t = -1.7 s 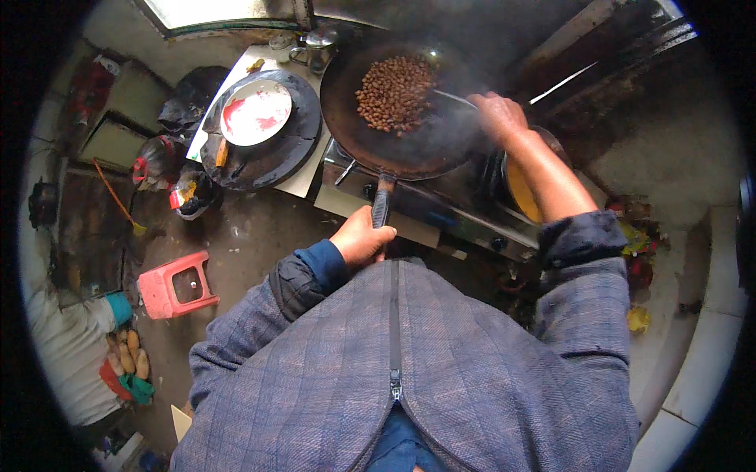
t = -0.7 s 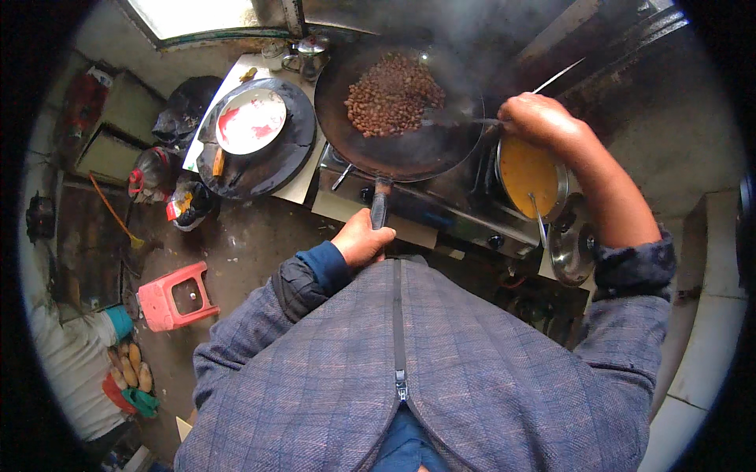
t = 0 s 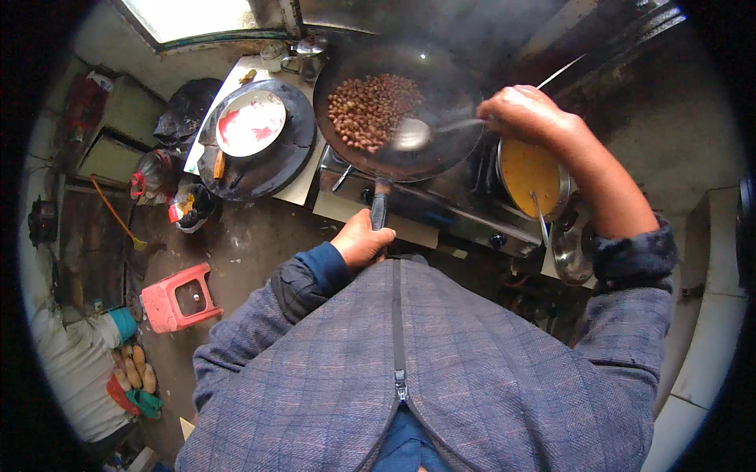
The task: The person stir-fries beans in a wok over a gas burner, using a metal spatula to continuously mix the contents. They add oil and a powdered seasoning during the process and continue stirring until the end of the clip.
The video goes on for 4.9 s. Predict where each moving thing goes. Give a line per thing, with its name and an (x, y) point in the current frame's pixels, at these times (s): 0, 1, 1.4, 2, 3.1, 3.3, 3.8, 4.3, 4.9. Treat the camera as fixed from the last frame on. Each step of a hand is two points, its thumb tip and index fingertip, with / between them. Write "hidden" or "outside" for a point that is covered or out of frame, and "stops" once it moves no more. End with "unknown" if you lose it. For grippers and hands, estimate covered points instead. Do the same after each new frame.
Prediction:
metal spatula: (439, 130) (431, 98) (455, 132) (460, 127) (411, 101) (461, 115) (420, 92) (386, 131) (444, 136)
pile of brown beans: (372, 111) (387, 95) (374, 114) (391, 95) (377, 96) (394, 95) (375, 99) (374, 103) (399, 101)
right hand: (495, 121)/(492, 121) (468, 112)/(455, 103) (506, 127)/(506, 128) (516, 126)/(510, 125) (446, 120)/(443, 121) (503, 122)/(501, 122) (466, 107)/(457, 100) (432, 145)/(428, 145) (485, 139)/(484, 139)

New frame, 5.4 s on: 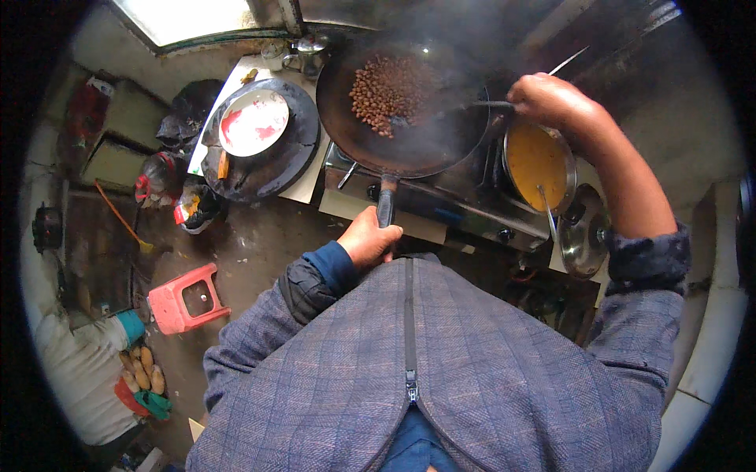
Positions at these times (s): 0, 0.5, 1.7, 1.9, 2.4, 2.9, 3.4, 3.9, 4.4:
metal spatula: (472, 104) (426, 90) (435, 94) (427, 102) (406, 105) (455, 113) (459, 123) (434, 88) (438, 95)
pile of brown beans: (390, 93) (377, 97) (389, 90) (370, 95) (376, 95) (396, 93) (380, 108) (385, 89) (389, 92)
right hand: (519, 106)/(515, 103) (475, 99)/(463, 92) (469, 108)/(459, 100) (479, 108)/(464, 100) (446, 122)/(440, 121) (498, 120)/(494, 116) (509, 114)/(505, 114) (472, 104)/(467, 102) (474, 109)/(464, 101)

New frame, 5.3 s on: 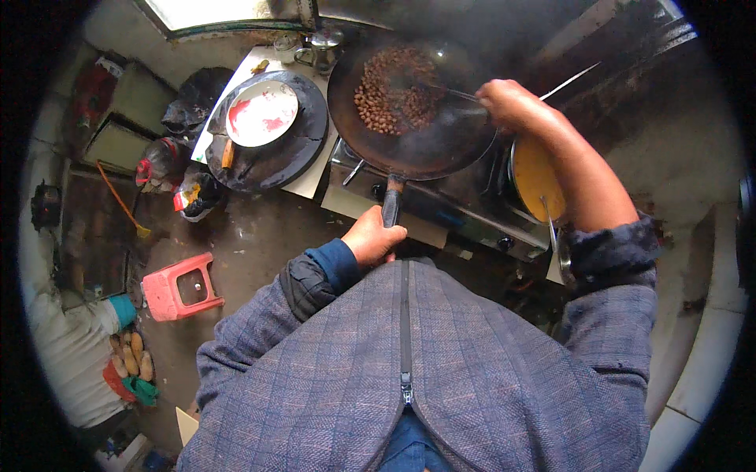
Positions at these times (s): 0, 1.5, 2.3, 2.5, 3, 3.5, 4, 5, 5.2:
metal spatula: (444, 90) (449, 140) (465, 134) (464, 117) (444, 98) (404, 133) (468, 151) (436, 94) (458, 120)
pile of brown beans: (395, 90) (399, 96) (397, 94) (387, 105) (392, 106) (392, 105) (413, 99) (391, 88) (387, 107)
left hand: (406, 231)/(395, 227) (391, 126)/(388, 117) (416, 119)/(411, 114) (457, 214)/(453, 197) outside/(394, 450) (395, 220)/(384, 209) (411, 224)/(398, 228) (409, 223)/(397, 229) (391, 222)/(387, 225)
right hand: (491, 112)/(485, 108) (503, 178)/(494, 158) (508, 163)/(502, 149) (516, 138)/(509, 127) (491, 112)/(484, 102) (463, 142)/(457, 141) (517, 143)/(512, 142) (484, 110)/(472, 101) (518, 127)/(510, 122)

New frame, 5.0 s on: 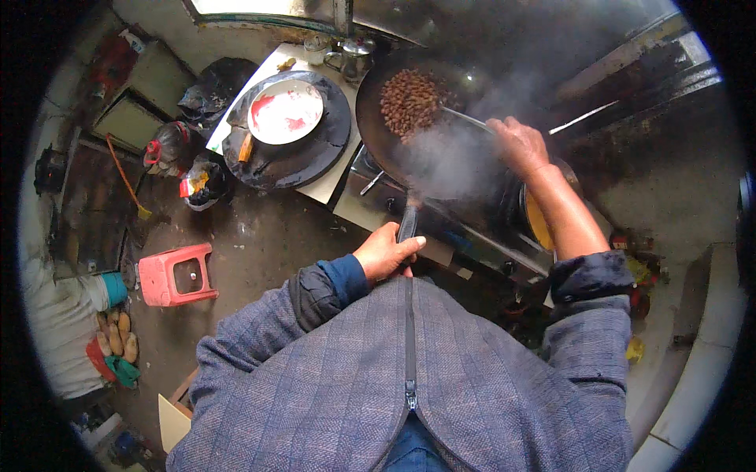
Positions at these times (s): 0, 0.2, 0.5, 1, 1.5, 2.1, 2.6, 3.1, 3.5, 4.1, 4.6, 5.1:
metal spatula: (461, 116) (480, 144) (438, 157) (492, 145) (433, 175) (473, 144) (458, 146) (424, 133) (427, 140) (426, 138) (440, 164) (483, 177)
steel oil pot with spout: (357, 58) (357, 58) (357, 58) (357, 58) (357, 58) (364, 61) (334, 28) (349, 47) (361, 51) (368, 53) (356, 32) (363, 53)
pile of brown beans: (412, 103) (407, 121) (416, 120) (436, 117) (441, 119) (446, 122) stops
left hand: (423, 239)/(410, 244) (407, 237)/(400, 239) (373, 212)/(366, 208) (313, 98)/(302, 99) (335, 68)/(325, 57) (353, 72)/(351, 71) (321, 36)/(320, 39) (348, 46)/(337, 42) (356, 49)/(347, 42) (356, 45)/(350, 40) (334, 36)/(332, 39) (347, 58)/(343, 58)
right hand: (504, 136)/(494, 126) (536, 156)/(529, 151) (480, 177)/(471, 168) (518, 172)/(510, 163) (478, 205)/(478, 192) (494, 173)/(487, 171) (460, 206)/(475, 184) (429, 192)/(443, 174) (431, 198)/(444, 181) (432, 199)/(444, 180) (461, 217)/(466, 196) (524, 224)/(522, 203)

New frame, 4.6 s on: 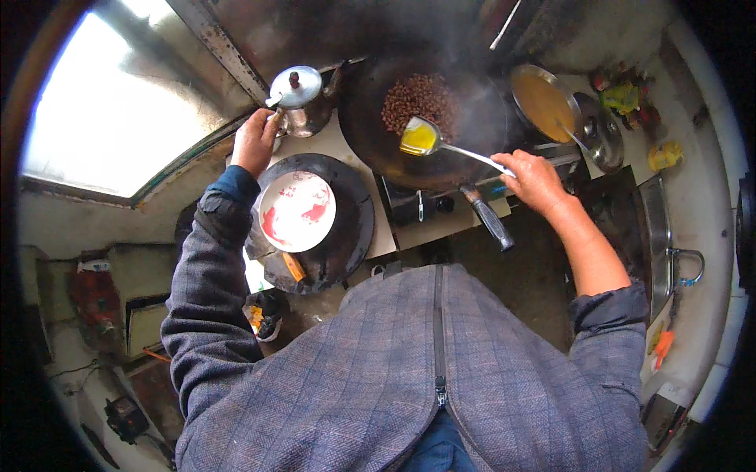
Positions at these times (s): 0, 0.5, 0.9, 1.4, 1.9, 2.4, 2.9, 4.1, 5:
metal spatula: (458, 150) (502, 137) (499, 129) (486, 101) (500, 130) (505, 107) (442, 108) (436, 107) (506, 107)
steel oil pot with spout: (300, 100) (303, 110) (314, 115) (309, 119) stops
pile of brown beans: (421, 106) (421, 106) (421, 106) (422, 111) (405, 129) (405, 113) (383, 124) (379, 122) (406, 113)
left hand: (279, 118)/(277, 122) (292, 125)/(287, 127) (304, 128)/(301, 129) (282, 134)/(263, 122) (376, 240)/(354, 227) (384, 284)/(362, 275) (369, 317)/(347, 310) (494, 236)/(476, 232) (503, 225)/(499, 236)
right hand: (506, 177)/(498, 158) (559, 149)/(545, 134) (558, 145)/(547, 130) (520, 113)/(511, 99) (540, 106)/(528, 104) (539, 92)/(531, 87) (499, 101)/(483, 97) (484, 99)/(469, 96) (534, 89)/(532, 86)

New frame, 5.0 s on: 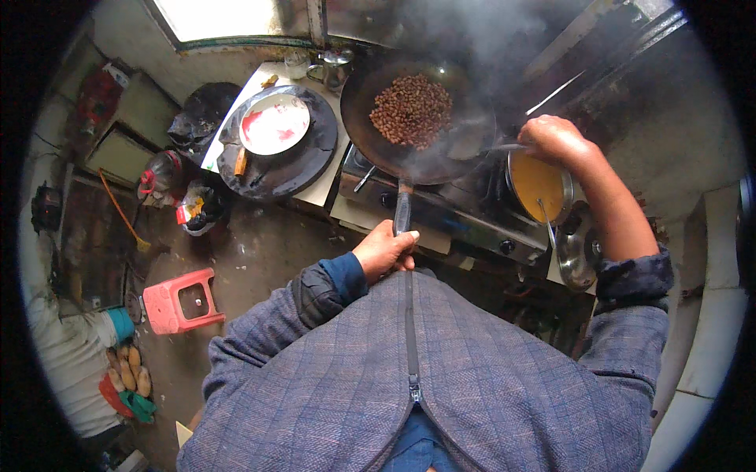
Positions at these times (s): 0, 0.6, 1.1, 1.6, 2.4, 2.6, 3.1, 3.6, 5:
metal spatula: (494, 147) (468, 148) (449, 115) (432, 110) (462, 120) (494, 140) (450, 131) (430, 107) (445, 111)
pile of brown beans: (412, 111) (393, 122) (406, 105) (393, 104) (411, 107) (418, 111) (388, 115) (392, 104) (404, 102)
right hand: (528, 145)/(529, 144) (511, 147)/(503, 144) (489, 136)/(488, 135) (463, 134)/(457, 122) (502, 135)/(497, 134) (531, 139)/(525, 137) (501, 134)/(494, 130) (462, 127)/(457, 125) (482, 134)/(478, 129)

